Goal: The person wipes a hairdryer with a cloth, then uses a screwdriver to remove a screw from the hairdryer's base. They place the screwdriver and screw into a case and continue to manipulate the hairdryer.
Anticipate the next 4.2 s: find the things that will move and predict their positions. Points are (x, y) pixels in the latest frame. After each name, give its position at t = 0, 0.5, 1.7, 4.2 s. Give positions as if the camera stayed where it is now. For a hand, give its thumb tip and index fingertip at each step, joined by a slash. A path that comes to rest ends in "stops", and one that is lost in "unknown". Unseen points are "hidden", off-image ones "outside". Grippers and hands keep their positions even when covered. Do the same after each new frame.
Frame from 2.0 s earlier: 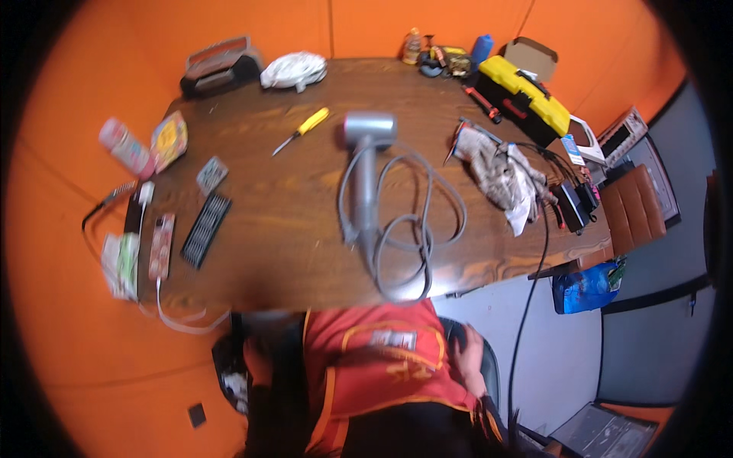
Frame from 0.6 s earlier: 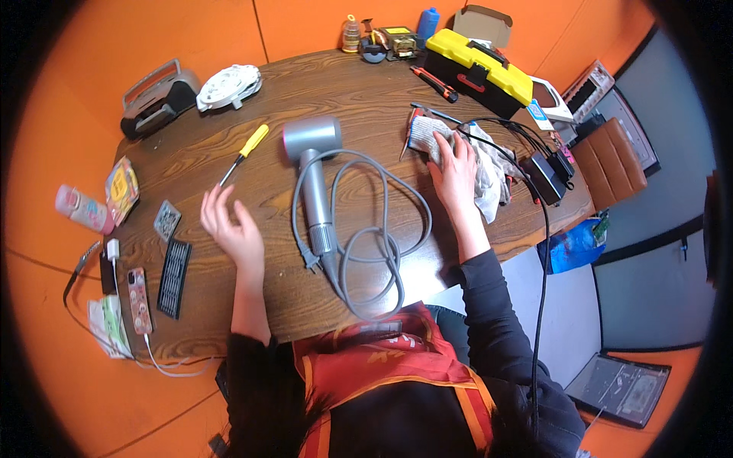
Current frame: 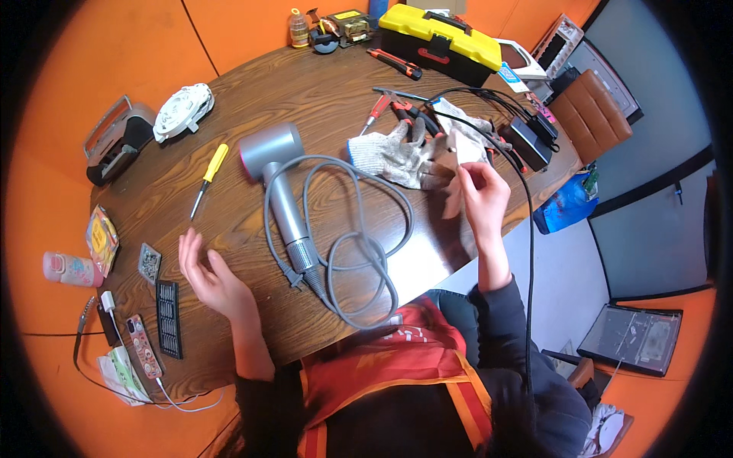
white wiping cloth: (467, 147) (374, 255) (390, 236) (445, 194)
left hand: (214, 246)/(200, 229) (375, 284)/(366, 237) (374, 285)/(351, 251) outside
right hand: (461, 170)/(463, 167) (377, 274)/(407, 217) (403, 222)/(368, 201) unknown

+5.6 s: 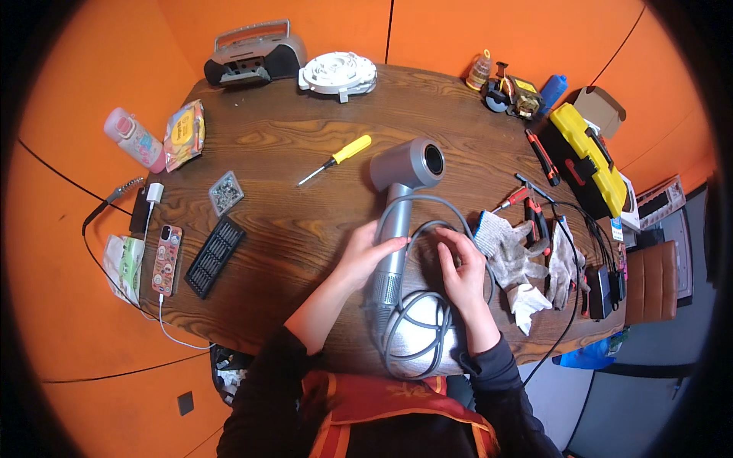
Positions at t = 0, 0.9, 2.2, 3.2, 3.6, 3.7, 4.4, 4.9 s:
gray hairdryer with cord: (399, 204) (393, 202) (390, 211) (384, 213) (398, 217) (402, 219) (357, 196) (370, 196)
perforated hairdryer filter cover: (387, 289) (382, 295) (393, 304) (392, 306) (396, 310) (396, 314) (368, 292) (367, 281)
left hand: (403, 241)/(402, 228) (380, 220)/(398, 226) (378, 221)/(406, 223) (403, 237)/(394, 221) (405, 239)/(394, 220) (410, 244)/(395, 221) (350, 204)/(365, 210) (350, 196)/(384, 198)
right hand: (441, 246)/(440, 232) (464, 238)/(466, 225) (456, 238)/(459, 225) (457, 237)/(461, 223) (422, 273)/(441, 222) (414, 281)/(438, 221) (510, 228)/(516, 217) (525, 230)/(526, 215)

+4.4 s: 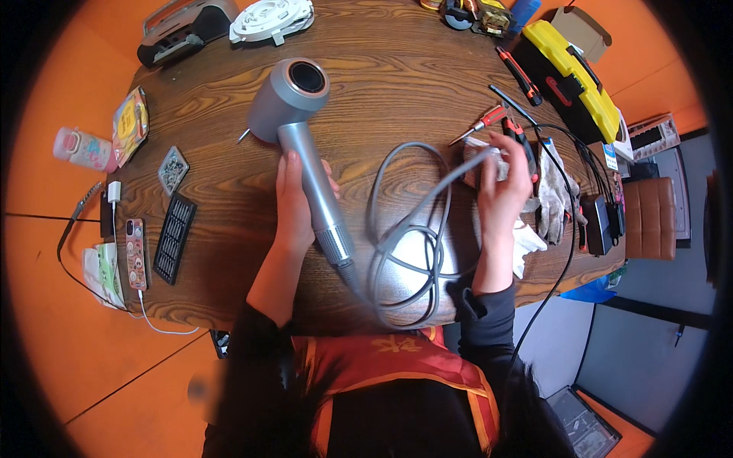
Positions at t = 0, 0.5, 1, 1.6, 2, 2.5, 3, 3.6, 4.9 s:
gray hairdryer with cord: (297, 140) (314, 135) (309, 134) (306, 133) (300, 138) (294, 140) (284, 139) (282, 140) (318, 140)
white wiping cloth: (526, 243) (526, 243) (526, 243) (532, 227) (575, 250) (558, 244) (608, 238) (617, 238) (561, 246)
perforated hairdryer filter cover: (334, 243) (332, 233) (325, 228) (320, 220) (313, 213) (303, 214) (292, 220) (291, 220) (339, 227)
left hand: (291, 150)/(313, 153) (293, 141)/(333, 136) (291, 138)/(327, 136) (291, 136)/(324, 135) (287, 134)/(318, 136) (279, 136)/(309, 138) (270, 141)/(301, 140) (266, 140)/(298, 139) (311, 140)/(338, 146)
right hand: (487, 153)/(493, 140) (505, 154)/(504, 136) (489, 218)/(488, 195) (525, 250)/(528, 236) (568, 267)/(572, 261) (548, 275)/(552, 260) (596, 245)/(599, 237) (603, 221)/(614, 232) (542, 251)/(556, 237)

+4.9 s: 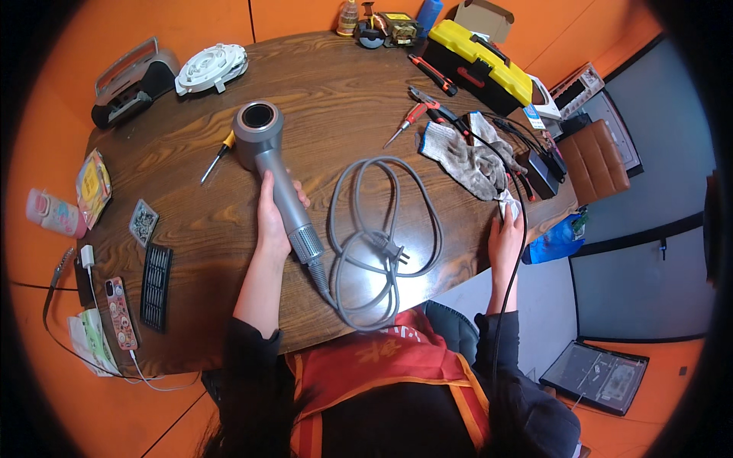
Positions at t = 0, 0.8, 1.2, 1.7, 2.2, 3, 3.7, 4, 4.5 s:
gray hairdryer with cord: (271, 168) (272, 166) (278, 162) (298, 155) (290, 155) (301, 136) (287, 146) (272, 144) (279, 148)
red-handled screwdriver: (407, 123) (407, 123) (405, 126) (393, 139) (386, 131) (351, 148) stops
yellow-handled screwdriver: (223, 150) (223, 150) (223, 150) (223, 150) (223, 150) (223, 150) (258, 131) (288, 145) (288, 145)
perforated hairdryer filter cover: (306, 243) (307, 241) (313, 239) (316, 246) (311, 249) (322, 237) (286, 252) (283, 249) (286, 246)
left hand: (266, 169)/(289, 172) (268, 167)/(289, 171) (268, 175)/(299, 174) (281, 170)/(311, 166) (274, 173)/(309, 180) (297, 182)/(307, 138) (273, 196)/(305, 205) (263, 192)/(289, 191) (269, 190)/(290, 195)
right hand: (494, 216)/(503, 201) (447, 171)/(443, 161) (405, 114)/(424, 98) (402, 127)/(402, 111) (401, 132)/(419, 125) (406, 114)/(405, 105) (281, 132)/(273, 120) (400, 136)/(398, 116) (457, 184)/(454, 177)

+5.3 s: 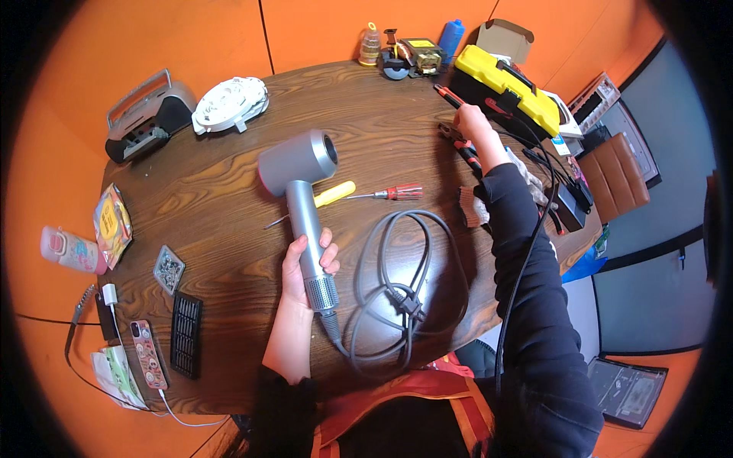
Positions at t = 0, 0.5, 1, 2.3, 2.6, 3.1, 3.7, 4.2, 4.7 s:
gray hairdryer with cord: (301, 199) (305, 199) (303, 201) (281, 203) (300, 200) (293, 207) (307, 203) (307, 202) (291, 202)
slim gray precision screwdriver: hidden (429, 92) (405, 196) (415, 201) (405, 223) (404, 241) (392, 223) (416, 276) (387, 295)
perforated hairdryer filter cover: (321, 293) (324, 288) (323, 293) (309, 283) (312, 289) (311, 271) (323, 279) stops
left hand: (299, 236)/(319, 236) (312, 229)/(313, 209) (314, 231)/(306, 206) (283, 223)/(289, 207) (282, 220)/(317, 213) (276, 218)/(302, 193) (321, 229)/(323, 212) (324, 226)/(323, 213) (306, 213)/(316, 206)
right hand: (461, 124)/(457, 122) (435, 93)/(442, 86) (421, 188)/(440, 169) (429, 181)/(438, 172) (417, 199)/(430, 181) (414, 214)/(407, 190) (419, 202)/(409, 200) (406, 206)/(389, 209) (336, 258)/(339, 263)

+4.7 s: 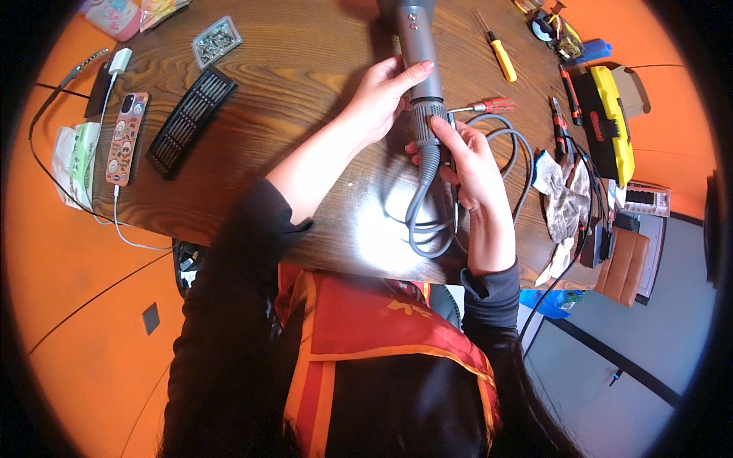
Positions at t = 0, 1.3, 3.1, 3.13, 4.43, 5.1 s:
gray hairdryer with cord: (418, 44) (353, 5) (394, 14) (393, 14) (391, 19) (388, 33)
slim gray precision screwdriver: (455, 189) hidden (460, 106) (458, 103) (377, 23) (357, 38)
perforated hairdryer filter cover: (429, 123) (425, 206) (427, 237) stops
left hand: (426, 63)/(428, 67) (372, 15)/(380, 15) (417, 41)/(410, 30) (416, 41)/(409, 30) (407, 69)/(398, 61) (367, 110)/(351, 68)
right hand: (434, 120)/(423, 129) (414, 212)/(438, 194) (460, 104)/(511, 100) (458, 102)/(508, 96) (404, 8)/outside (373, 19)/(394, 4)

